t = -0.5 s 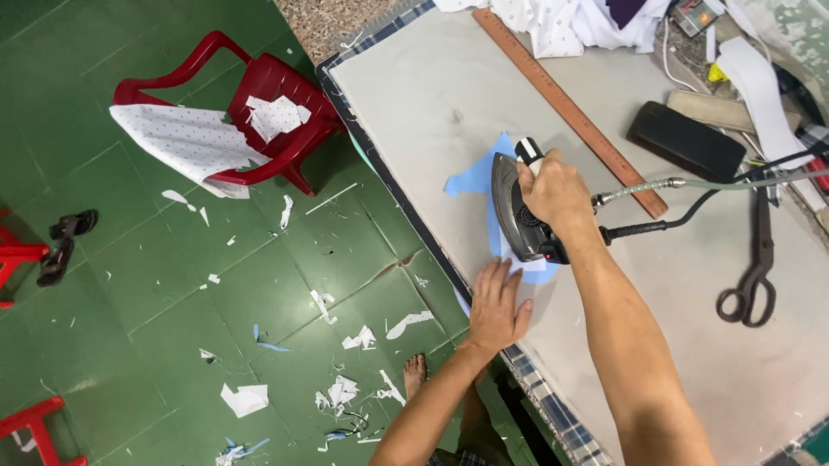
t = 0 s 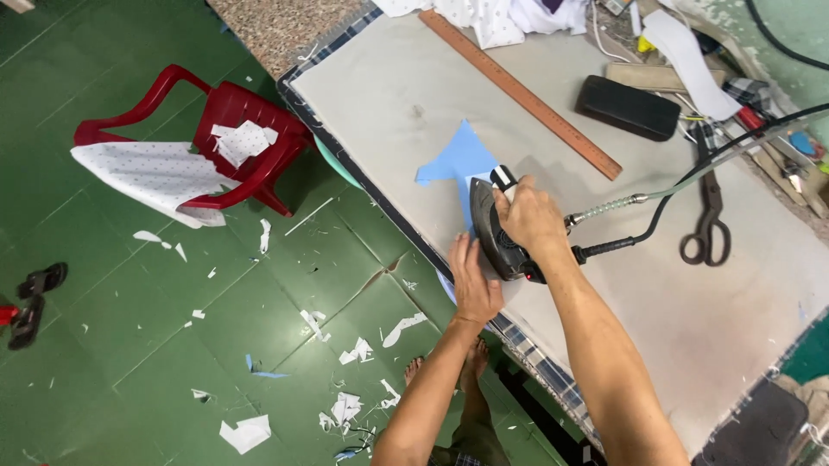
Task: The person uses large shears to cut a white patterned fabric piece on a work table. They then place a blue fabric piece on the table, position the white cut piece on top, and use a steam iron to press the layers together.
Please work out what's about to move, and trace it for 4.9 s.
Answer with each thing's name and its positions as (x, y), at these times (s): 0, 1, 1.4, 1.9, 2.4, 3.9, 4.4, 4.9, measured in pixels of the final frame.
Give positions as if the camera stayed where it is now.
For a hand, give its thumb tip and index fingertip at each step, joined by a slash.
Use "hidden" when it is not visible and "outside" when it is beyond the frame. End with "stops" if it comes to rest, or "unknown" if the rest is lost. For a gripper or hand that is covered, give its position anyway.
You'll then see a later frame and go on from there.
steam iron with black handle: (504, 228) (509, 260) (509, 258) (509, 258) (509, 257) (498, 177) (502, 164) (505, 166)
left hand: (494, 281)/(479, 239) (491, 280)/(477, 239) (490, 280)/(475, 239) (491, 279)/(476, 238) (490, 280)/(478, 239) (511, 270)/(504, 243) (514, 265)/(507, 244) (466, 220)/(466, 196)
right hand: (496, 192)/(520, 199) (505, 227)/(530, 233) (507, 227)/(531, 232) (507, 226)/(531, 232) (505, 226)/(531, 231) (482, 154)/(506, 157) (480, 142)/(500, 144) (491, 135)/(509, 145)

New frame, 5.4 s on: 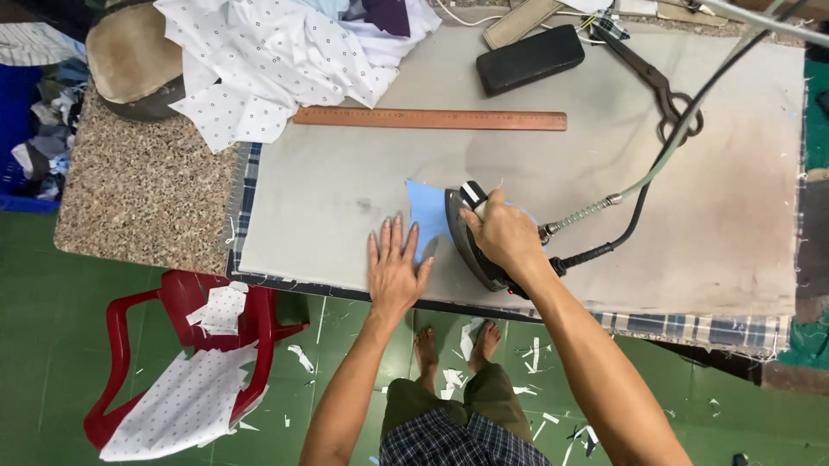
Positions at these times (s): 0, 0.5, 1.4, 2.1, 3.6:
steam iron with black handle: (486, 239) (473, 226) (473, 215) (515, 242) (497, 230)
left hand: (434, 256)/(417, 224) (431, 253)/(416, 222) (425, 253)/(415, 228) (423, 254)/(416, 232) (411, 251)/(390, 225)
right hand: (465, 214)/(491, 215) (460, 201)/(487, 208) (460, 180)/(485, 187) (507, 207)/(526, 216) (465, 222)/(486, 212)

